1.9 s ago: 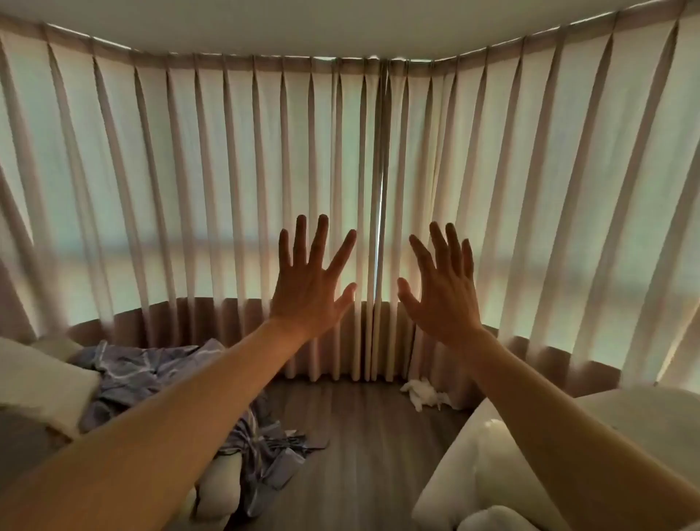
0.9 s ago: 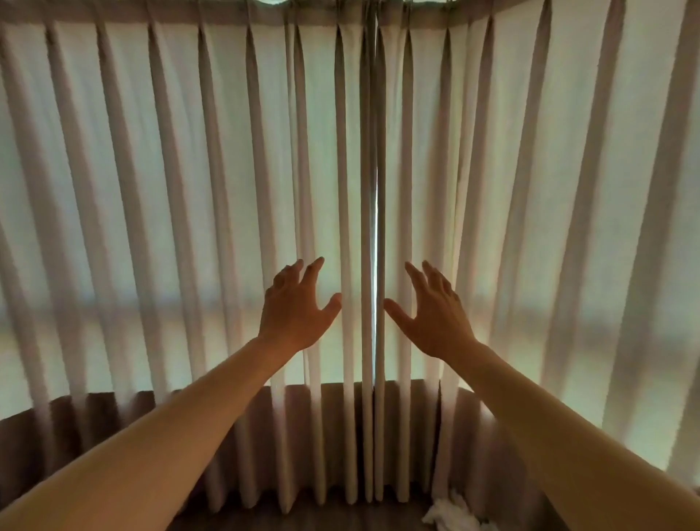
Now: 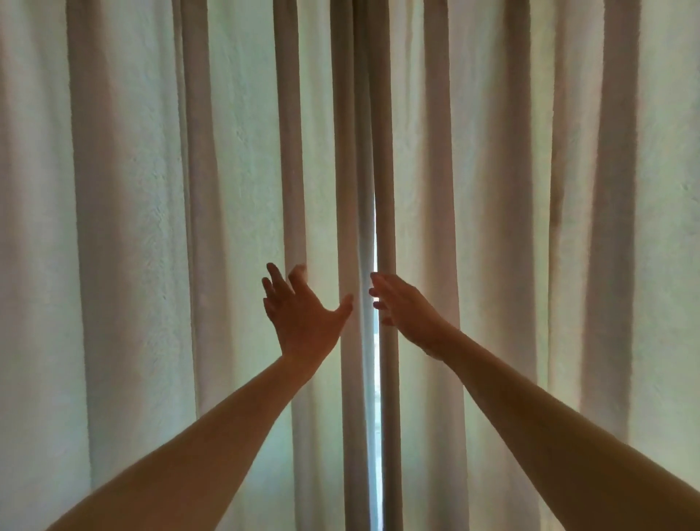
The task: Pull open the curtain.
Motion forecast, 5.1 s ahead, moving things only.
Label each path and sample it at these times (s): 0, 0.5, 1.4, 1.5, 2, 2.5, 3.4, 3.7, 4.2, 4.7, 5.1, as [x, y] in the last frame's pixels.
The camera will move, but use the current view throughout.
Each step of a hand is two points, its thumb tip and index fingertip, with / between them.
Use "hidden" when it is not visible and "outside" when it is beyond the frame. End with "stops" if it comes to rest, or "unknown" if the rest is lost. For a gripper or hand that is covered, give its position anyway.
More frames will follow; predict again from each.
pink pleated curtain panel: [197, 252] [205, 261] outside outside outside outside hidden hidden hidden hidden hidden
left hand: [355, 293]/[300, 269] [328, 285]/[322, 281] outside outside outside outside unknown
right hand: [373, 278]/[367, 280] [297, 241]/[315, 227] outside outside outside outside unknown

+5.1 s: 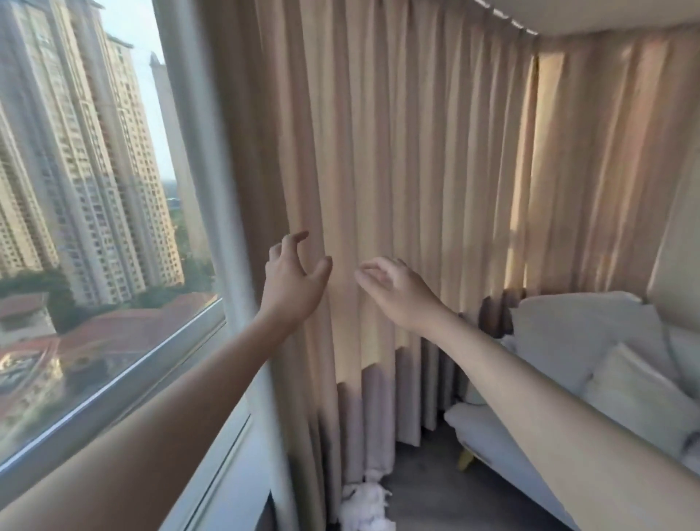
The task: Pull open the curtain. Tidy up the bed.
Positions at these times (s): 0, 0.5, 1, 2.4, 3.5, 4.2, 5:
pink pleated curtain panel: [432, 208] [361, 196] [419, 190] [516, 164] [568, 163] [542, 173] [542, 173]
left hand: [327, 257]/[307, 232] [284, 211]/[232, 197] [382, 187]/[355, 181] [502, 175]/[491, 170] [536, 179]/[536, 178] [541, 194]/[544, 195] [669, 217]/[686, 221]
right hand: [354, 271]/[356, 267] [314, 237]/[322, 220] [392, 214]/[403, 200] [490, 196]/[491, 188] [542, 184]/[551, 183] [540, 195]/[545, 200] [673, 226]/[683, 230]

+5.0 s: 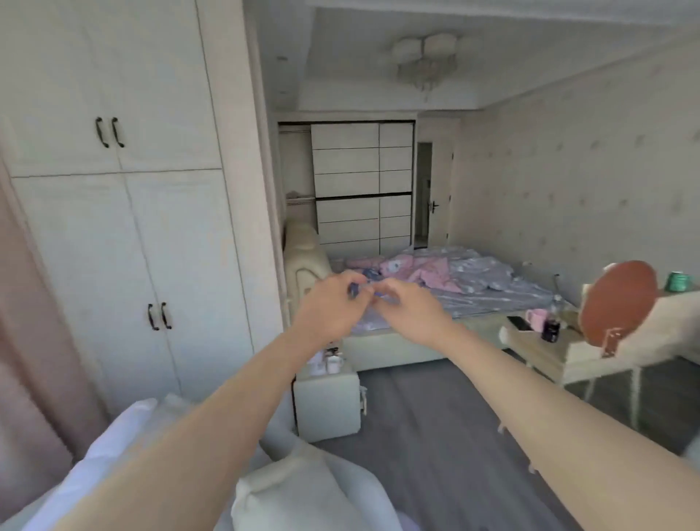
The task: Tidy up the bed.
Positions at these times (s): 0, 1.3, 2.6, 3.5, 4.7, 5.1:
pink and grey bear-print duvet: [443, 274] [443, 274] [443, 274] [443, 274] [424, 285] [424, 288]
left hand: [370, 285]/[369, 281] [472, 250]/[469, 253] [403, 239]/[402, 243] [414, 281]/[409, 282] [413, 279]/[408, 289] unknown
right hand: [369, 296]/[365, 295] [477, 249]/[476, 250] [408, 241]/[411, 241] [421, 270]/[422, 274] [431, 277]/[432, 278] unknown

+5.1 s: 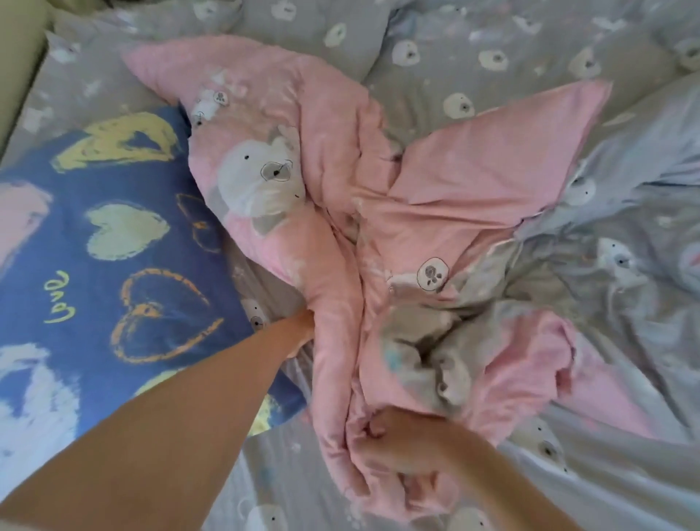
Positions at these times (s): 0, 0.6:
pink and grey bear-print duvet: [409, 235] [401, 279]

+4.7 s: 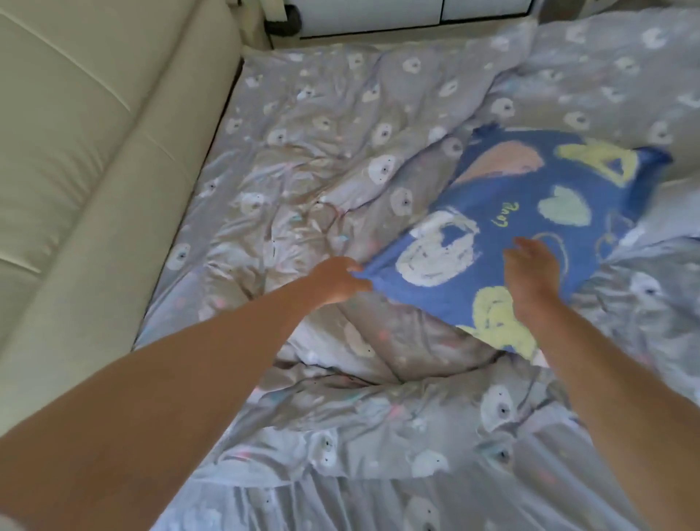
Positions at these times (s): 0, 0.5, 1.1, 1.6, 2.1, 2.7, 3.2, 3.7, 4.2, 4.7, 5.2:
pink and grey bear-print duvet: [405, 339] [296, 289] [231, 331] [203, 355] [262, 372] [293, 373] [222, 347] [207, 350] [177, 350] [199, 377] [205, 369]
blue pillow with hearts: [520, 230] [429, 269] stops
left hand: [373, 282]/[362, 277] [148, 371]/[155, 352] [135, 444]/[148, 440] [55, 517]/[57, 528] outside outside [105, 439]/[90, 440] [150, 366]/[129, 364] [123, 409]/[122, 423] [73, 489]/[88, 498] outside
right hand: [506, 252]/[506, 238] [253, 329]/[260, 346] [190, 383]/[214, 374] [144, 408]/[166, 422] [291, 485]/[294, 435] outside [185, 360]/[196, 369] [162, 275]/[189, 276] [141, 265]/[137, 270] [121, 411]/[126, 373] outside/[76, 486]

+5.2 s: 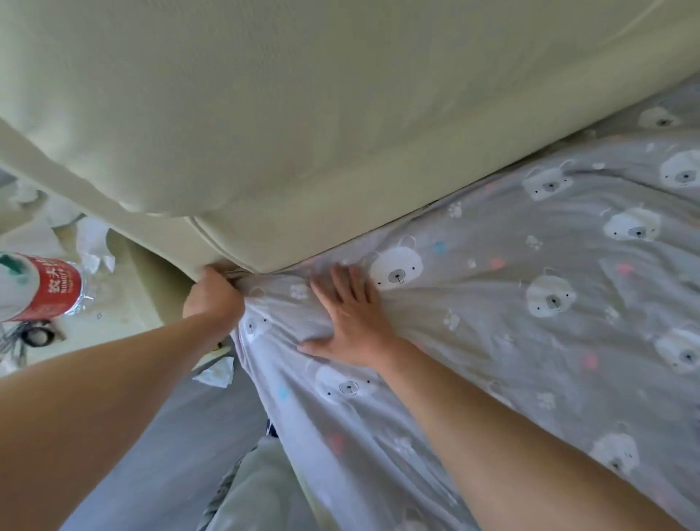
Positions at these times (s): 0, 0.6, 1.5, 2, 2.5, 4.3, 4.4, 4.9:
pink and grey bear-print duvet: [503, 328] [647, 318] [699, 277] [663, 254] [666, 215] [566, 266] [573, 274] [492, 304]
left hand: [225, 286]/[213, 280] [470, 304]/[492, 252] [615, 257]/[608, 185] [608, 264]/[602, 186] [605, 261]/[602, 185] [530, 215]/[513, 164] [533, 211]/[519, 160] [371, 299]/[365, 249]
right hand: [300, 345]/[312, 277] [502, 341]/[504, 328] outside outside outside [583, 130]/[615, 116] [542, 167]/[566, 141] [436, 240]/[459, 198]

